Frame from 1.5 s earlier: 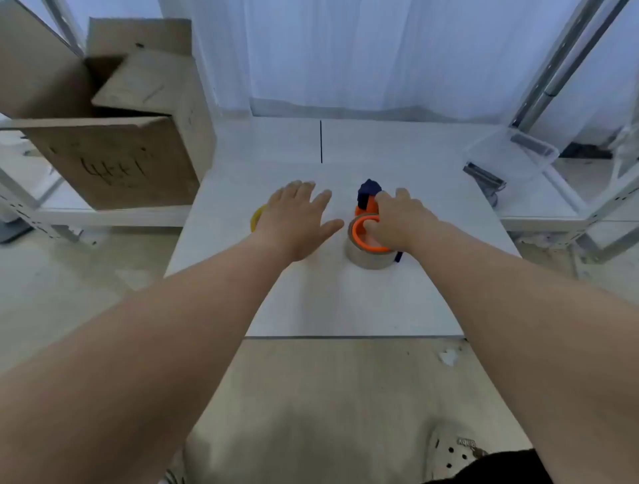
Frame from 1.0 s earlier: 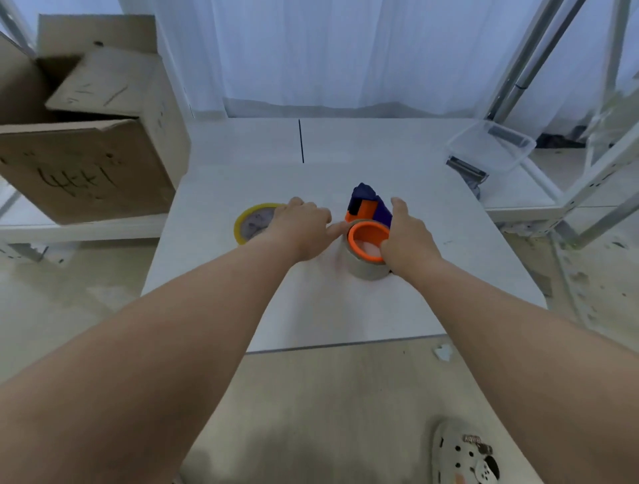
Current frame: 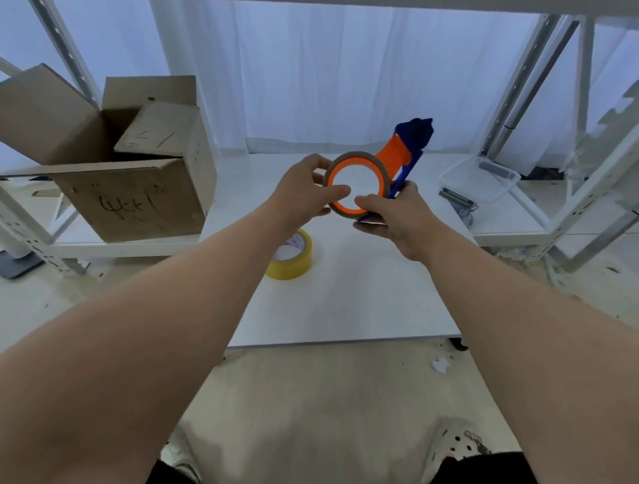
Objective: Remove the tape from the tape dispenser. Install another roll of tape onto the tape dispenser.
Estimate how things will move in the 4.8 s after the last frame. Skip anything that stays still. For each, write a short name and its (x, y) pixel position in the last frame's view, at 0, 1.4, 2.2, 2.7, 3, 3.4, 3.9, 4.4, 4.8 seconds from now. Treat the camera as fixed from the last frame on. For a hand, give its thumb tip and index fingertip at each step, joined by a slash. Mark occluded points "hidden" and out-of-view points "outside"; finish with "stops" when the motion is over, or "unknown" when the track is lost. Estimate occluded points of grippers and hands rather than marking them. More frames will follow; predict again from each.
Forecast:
orange and blue tape dispenser: (387, 167) (357, 195) (377, 199) (389, 221) (387, 234) (388, 246) (372, 246) (352, 241) (339, 200)
thin brown tape roll: (356, 185) (331, 216) (344, 210) (317, 208) (323, 211) (337, 229) (328, 235) stops
yellowish clear tape roll: (288, 254) (288, 254) (288, 254) (288, 254) (288, 254) (288, 254) (303, 233) (286, 251) (271, 200)
left hand: (348, 184)/(336, 171) (345, 248)/(329, 180) (350, 244)/(339, 175) (333, 231)/(309, 171) (336, 227)/(314, 180) (350, 240)/(334, 202) (315, 237)/(303, 213) (283, 271)/(294, 259) (310, 203)/(309, 221)
right hand: (353, 199)/(378, 182) (342, 201)/(358, 200) (369, 186)/(385, 180) (387, 201)/(397, 202) (383, 204)/(393, 210) (384, 225)/(396, 231) (369, 224)/(379, 230) (349, 213)/(363, 222) (331, 184)/(345, 186)

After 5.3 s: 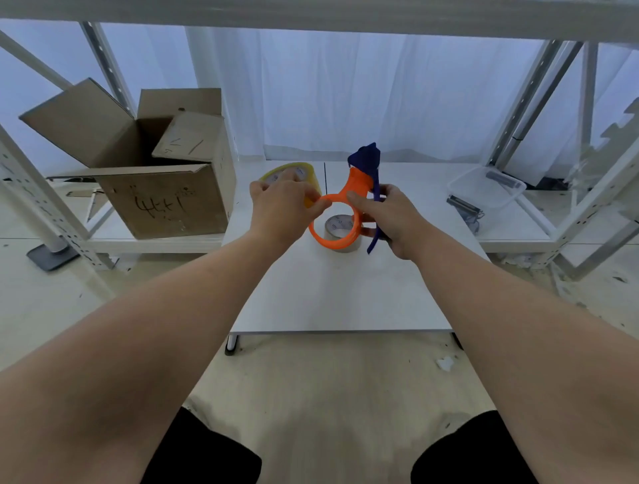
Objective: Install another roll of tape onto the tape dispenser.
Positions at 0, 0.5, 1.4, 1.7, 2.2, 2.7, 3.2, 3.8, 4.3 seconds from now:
orange and blue tape dispenser: (353, 195) (349, 208) (377, 209) (375, 208) (367, 210) (369, 196) (373, 193) (380, 178) (354, 210)
yellowish clear tape roll: (289, 188) (283, 188) (337, 196) (337, 195) (325, 195) (330, 192) (337, 192) (344, 180) (336, 235)
left hand: (330, 193)/(317, 196) (326, 207)/(315, 201) (325, 218)/(331, 197) (321, 218)/(326, 202) (315, 220)/(319, 207) (308, 216)/(320, 205) (316, 219)/(316, 203) (314, 210)/(314, 194) (332, 198)/(323, 201)
right hand: (344, 192)/(363, 188) (343, 218)/(357, 203) (365, 208)/(391, 199) (363, 208)/(385, 200) (355, 188)/(376, 195) (355, 181)/(381, 182) (360, 186)/(386, 180) (363, 178)/(388, 167) (347, 232)/(357, 183)

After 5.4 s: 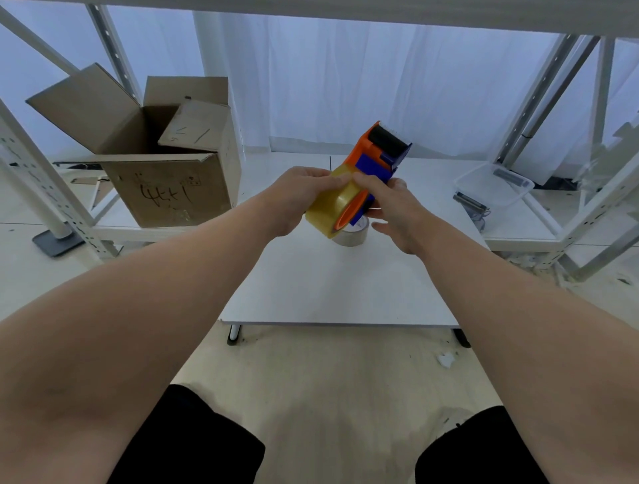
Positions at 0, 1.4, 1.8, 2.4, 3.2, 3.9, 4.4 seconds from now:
orange and blue tape dispenser: (366, 175) (364, 188) (366, 191) (363, 183) (374, 185) (369, 177) (367, 168)
yellowish clear tape roll: (335, 204) (335, 214) (345, 216) (343, 210) (340, 195) (336, 186) (335, 176)
left hand: (354, 178)/(342, 180) (343, 170)/(342, 169) (357, 194)/(344, 180) (347, 190)/(342, 166) (330, 174)/(331, 159) (323, 158)/(319, 148) (329, 151)/(313, 145)
right hand: (355, 178)/(370, 180) (379, 159)/(372, 185) (378, 161)/(392, 180) (369, 155)/(393, 163) (373, 167)/(392, 173) (368, 161)/(389, 165) (360, 154)/(389, 156)

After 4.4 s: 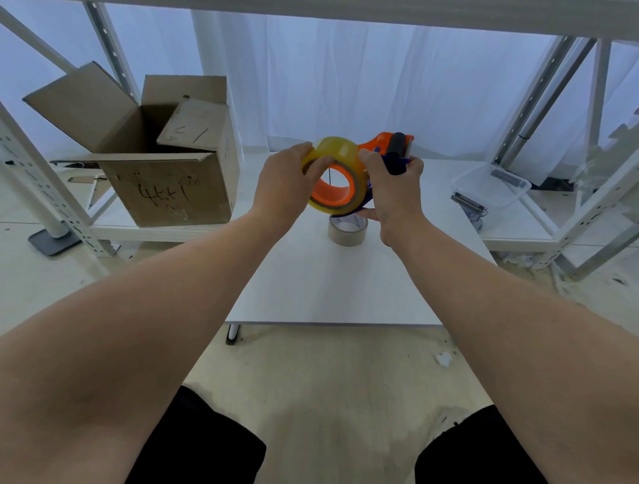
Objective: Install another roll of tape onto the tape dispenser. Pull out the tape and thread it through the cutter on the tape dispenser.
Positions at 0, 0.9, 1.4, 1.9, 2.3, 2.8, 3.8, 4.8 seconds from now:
orange and blue tape dispenser: (366, 169) (369, 168) (375, 173) (325, 221) (328, 229) (330, 229) (336, 206) (338, 202)
yellowish clear tape roll: (334, 177) (334, 174) (342, 186) (321, 209) (326, 210) (328, 211) (334, 214) (334, 220)
left hand: (329, 152)/(313, 145) (318, 155)/(313, 148) (322, 151)/(318, 145) (334, 170)/(320, 189) (339, 181)/(329, 187) (329, 184)/(328, 191) (344, 208)/(347, 199) (336, 219)/(343, 209)
right hand: (360, 154)/(389, 157) (367, 150)/(394, 155) (378, 159)/(395, 155) (341, 173)/(357, 157) (335, 197)/(342, 174) (346, 190)/(345, 174) (349, 200)/(346, 195) (347, 209)/(339, 208)

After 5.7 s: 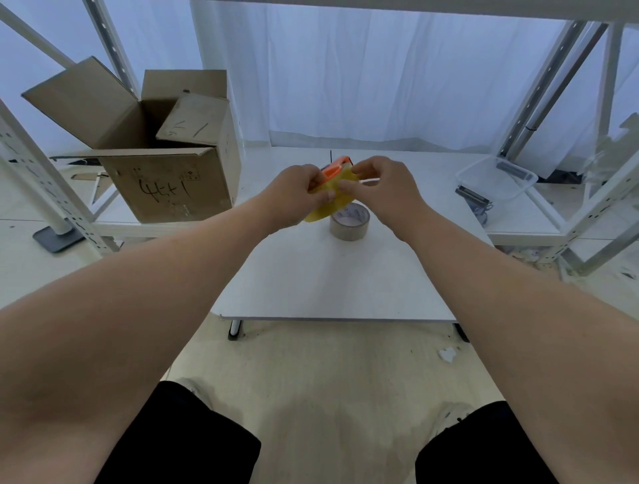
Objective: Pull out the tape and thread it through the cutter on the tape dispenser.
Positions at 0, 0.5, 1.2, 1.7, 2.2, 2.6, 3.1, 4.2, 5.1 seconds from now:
orange and blue tape dispenser: (334, 173) (320, 152) (321, 155) (324, 187) (325, 183) (325, 187) (320, 221) (321, 243) (332, 245)
yellowish clear tape roll: (332, 192) (330, 176) (331, 180) (330, 195) (331, 194) (329, 196) (323, 203) (311, 222) (310, 220)
left hand: (334, 188)/(327, 185) (340, 183)/(331, 167) (344, 184)/(334, 168) (344, 187)/(334, 181) (346, 183)/(333, 179) (344, 184)/(333, 181) (337, 183)/(332, 180) (328, 191)/(318, 196) (321, 170)/(313, 195)
right hand: (342, 179)/(351, 170) (344, 169)/(351, 172) (349, 172)/(356, 179) (362, 179)/(362, 186) (345, 173)/(357, 178) (348, 178)/(354, 184) (355, 186)/(357, 197) (341, 207)/(338, 204) (347, 185)/(345, 188)

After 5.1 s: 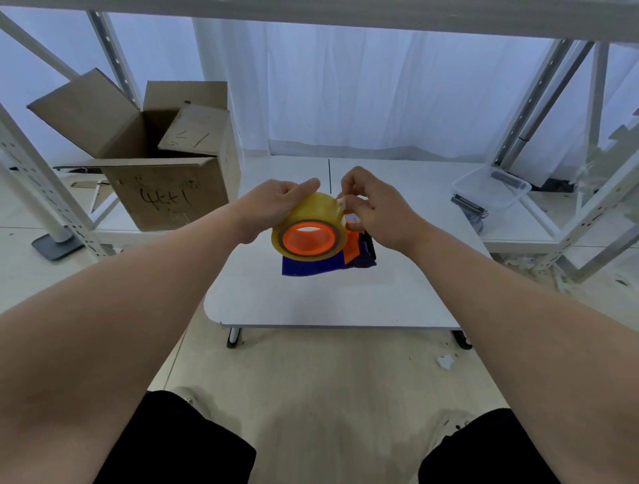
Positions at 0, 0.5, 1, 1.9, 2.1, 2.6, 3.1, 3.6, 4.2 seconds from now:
orange and blue tape dispenser: (332, 253) (309, 271) (315, 273) (343, 287) (338, 288) (335, 289) (332, 281) (341, 238) (367, 208)
yellowish clear tape roll: (310, 229) (314, 246) (317, 248) (323, 268) (320, 267) (316, 265) (311, 260) (317, 251) (340, 222)
left hand: (321, 181)/(313, 204) (350, 226)/(339, 203) (347, 232)/(340, 208) (331, 263)/(325, 242) (334, 261)/(324, 240) (314, 234)/(308, 234) (304, 223)/(298, 225) (320, 213)/(312, 219) (317, 185)/(318, 195)
right hand: (346, 195)/(344, 199) (341, 202)/(340, 204) (341, 203)/(338, 203) (331, 235)/(331, 239) (328, 233)/(328, 236) (329, 232)/(333, 205) (348, 303)/(352, 269) (335, 240)/(353, 210) (348, 221)/(374, 182)

